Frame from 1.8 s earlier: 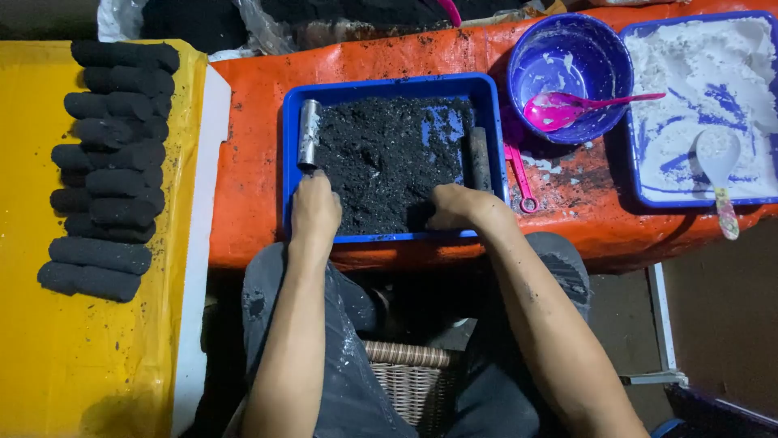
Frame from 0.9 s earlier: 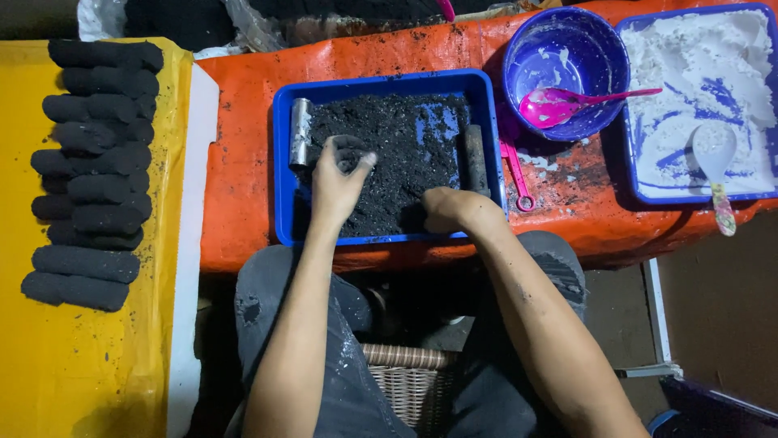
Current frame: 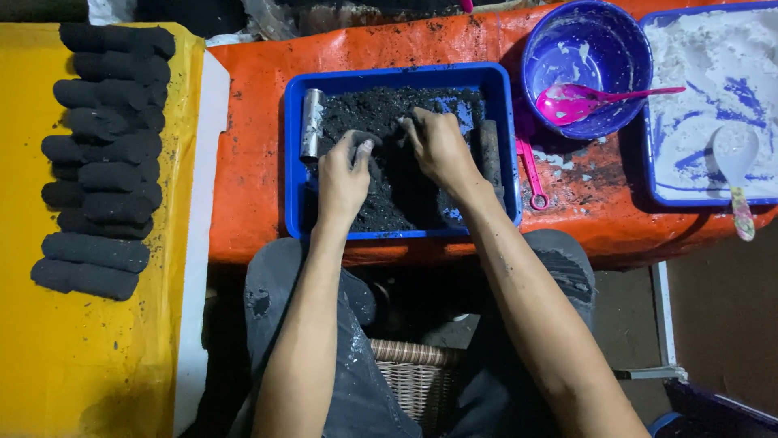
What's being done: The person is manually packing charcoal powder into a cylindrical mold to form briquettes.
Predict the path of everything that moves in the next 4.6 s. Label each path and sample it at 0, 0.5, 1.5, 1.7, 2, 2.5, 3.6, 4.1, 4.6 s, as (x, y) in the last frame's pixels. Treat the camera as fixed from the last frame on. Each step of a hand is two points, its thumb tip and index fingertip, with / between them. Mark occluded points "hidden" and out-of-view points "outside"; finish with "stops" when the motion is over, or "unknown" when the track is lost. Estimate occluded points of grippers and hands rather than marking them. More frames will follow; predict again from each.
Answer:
left hand: (366, 144)/(378, 141) (363, 150)/(373, 136) (332, 224)/(321, 186) (334, 228)/(330, 222) (331, 227)/(326, 224) (337, 227)/(331, 203) (355, 149)/(348, 140) (362, 155)/(361, 141) (365, 154)/(364, 141)
right hand: (410, 124)/(412, 140) (401, 139)/(404, 124) (393, 154)/(390, 129) (397, 156)/(394, 131) (407, 154)/(402, 131) (401, 157)/(401, 133) (377, 122)/(382, 118) (420, 110)/(418, 91) (430, 115)/(432, 105)

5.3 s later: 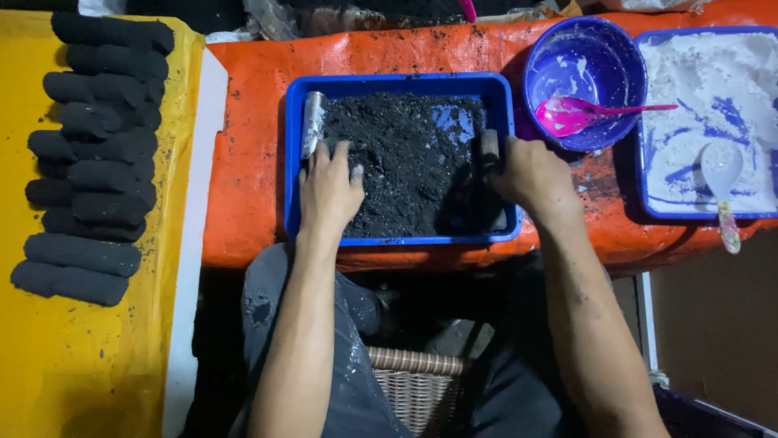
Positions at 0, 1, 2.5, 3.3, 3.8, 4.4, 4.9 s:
dark cylindrical tamping rod: (491, 164) (477, 120) (476, 136) stops
left hand: (360, 171)/(348, 144) (357, 169)/(343, 141) (334, 142)/(340, 135) (375, 147)/(370, 135) (378, 149)/(367, 138) (363, 147)/(358, 114) (364, 144)/(356, 130)
right hand: (494, 180)/(507, 159) (475, 139)/(493, 110) (435, 209)/(444, 201) stops

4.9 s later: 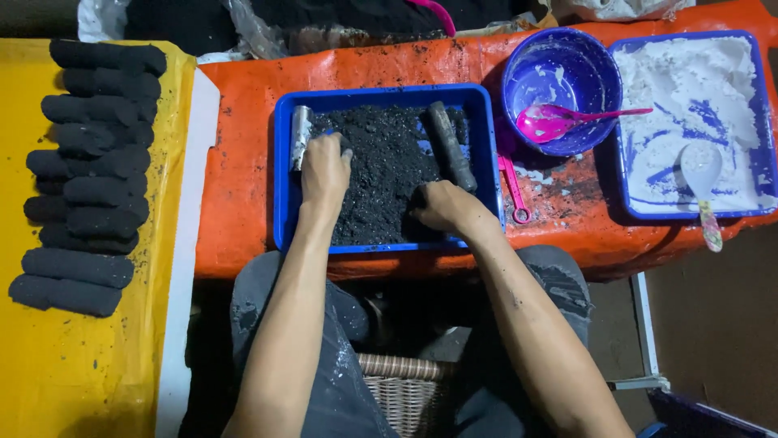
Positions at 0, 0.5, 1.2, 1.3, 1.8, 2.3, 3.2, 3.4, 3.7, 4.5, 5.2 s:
black charcoal powder mixture: (382, 173) (387, 173) (388, 174) (389, 173) (390, 176) (377, 166) (366, 176) (366, 176) (367, 175) (366, 176) (373, 175)
left hand: (348, 154)/(339, 142) (376, 145)/(368, 151) (368, 145)/(370, 126) (368, 144)/(369, 128) (386, 158)/(377, 154) (380, 196)/(377, 185) (325, 168)/(325, 151) (323, 161)/(326, 149) (326, 162)/(325, 151) (320, 138)/(322, 134) (339, 137)/(340, 133)
right hand: (413, 212)/(422, 207) (411, 210)/(425, 209) (411, 213)/(423, 210) (410, 212)/(422, 210) (415, 196)/(419, 187) (390, 141)/(387, 129) (369, 153)/(382, 157) (369, 150)/(384, 155) (375, 147)/(384, 151) (378, 147)/(385, 149) (383, 137)/(405, 150)

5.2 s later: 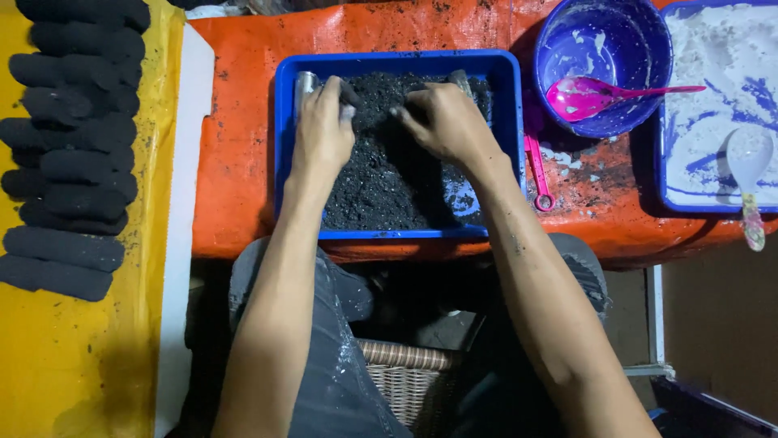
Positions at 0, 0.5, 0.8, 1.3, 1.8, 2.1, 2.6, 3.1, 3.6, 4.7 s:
black charcoal powder mixture: (387, 153) (393, 157) (373, 155) (370, 155) (398, 158) (404, 153) (413, 154) (407, 156) (414, 156) (404, 158)
left hand: (349, 108)/(350, 103) (380, 177)/(375, 137) (339, 161)/(344, 146) (338, 153)/(340, 142) (391, 135)/(364, 88) (409, 160)/(408, 118) (405, 161)/(408, 138) (406, 130)/(383, 87) (420, 151)/(414, 122) (384, 198)/(334, 166)
right hand: (399, 111)/(425, 126) (404, 138)/(404, 95) (387, 180)/(374, 124) (392, 147)/(398, 145) (405, 113)/(406, 110) (443, 127)/(447, 103) (444, 134)/(440, 112) (442, 129)/(439, 108) (440, 125)/(435, 106) (442, 128)/(436, 118)

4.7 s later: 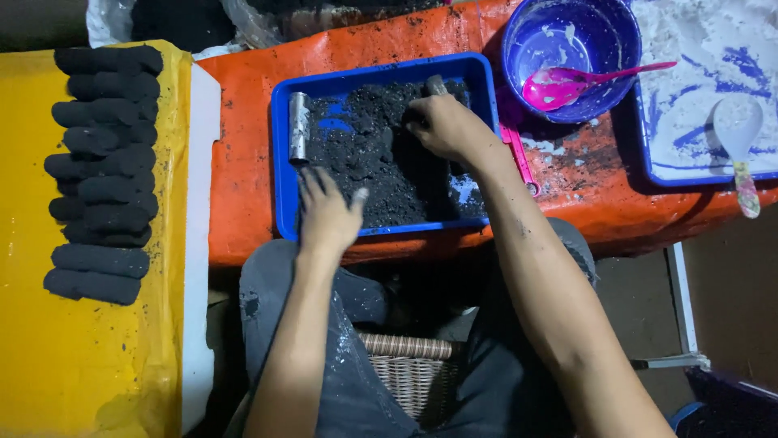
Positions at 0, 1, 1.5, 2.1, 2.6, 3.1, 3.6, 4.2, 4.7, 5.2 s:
black charcoal powder mixture: (382, 158) (379, 154) (389, 152) (383, 152) (382, 153) (369, 156) (369, 154) (376, 151) (374, 149) (366, 150)
left hand: (366, 196)/(320, 172) (391, 198)/(380, 198) (400, 162)/(387, 120) (382, 173)/(380, 138) (374, 185)/(373, 137) (347, 159)/(352, 124) (347, 163)/(346, 132) (366, 163)/(359, 142) (366, 161)/(354, 127) (343, 149)/(335, 118)
right hand: (411, 127)/(406, 120) (411, 132)/(407, 120) (413, 130)/(408, 108) (409, 128)/(408, 105) (389, 176)/(396, 110) (380, 150)/(369, 140) (369, 132)/(366, 130) (380, 117)/(375, 116) (360, 126)/(375, 98) (353, 147)/(358, 127)

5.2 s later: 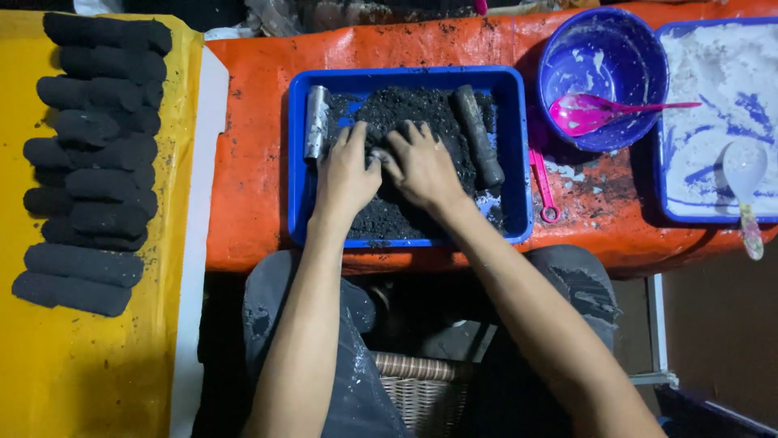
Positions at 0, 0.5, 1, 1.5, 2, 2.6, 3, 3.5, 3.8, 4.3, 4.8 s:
black charcoal powder mixture: (396, 163) (397, 160) (395, 164) (399, 166) (398, 164) (400, 162) (406, 166) (398, 162) (400, 162) (421, 164) (406, 164)
left hand: (374, 161)/(367, 126) (359, 178)/(356, 147) (370, 183)/(371, 157) (379, 143)/(360, 125) (374, 128)/(368, 124) (387, 124)/(375, 125) (408, 137)/(392, 112) (422, 185)/(433, 152) (422, 187)/(421, 159) (422, 158)/(416, 122) (394, 140)/(387, 126)
right hand: (383, 158)/(388, 137) (372, 159)/(383, 164) (376, 140)/(386, 139) (401, 127)/(413, 106) (385, 165)/(388, 132) (398, 124)/(396, 134) (418, 156)/(426, 143) (461, 152)/(468, 133) (468, 157)/(468, 139) (484, 195)/(470, 159) (420, 188)/(429, 172)

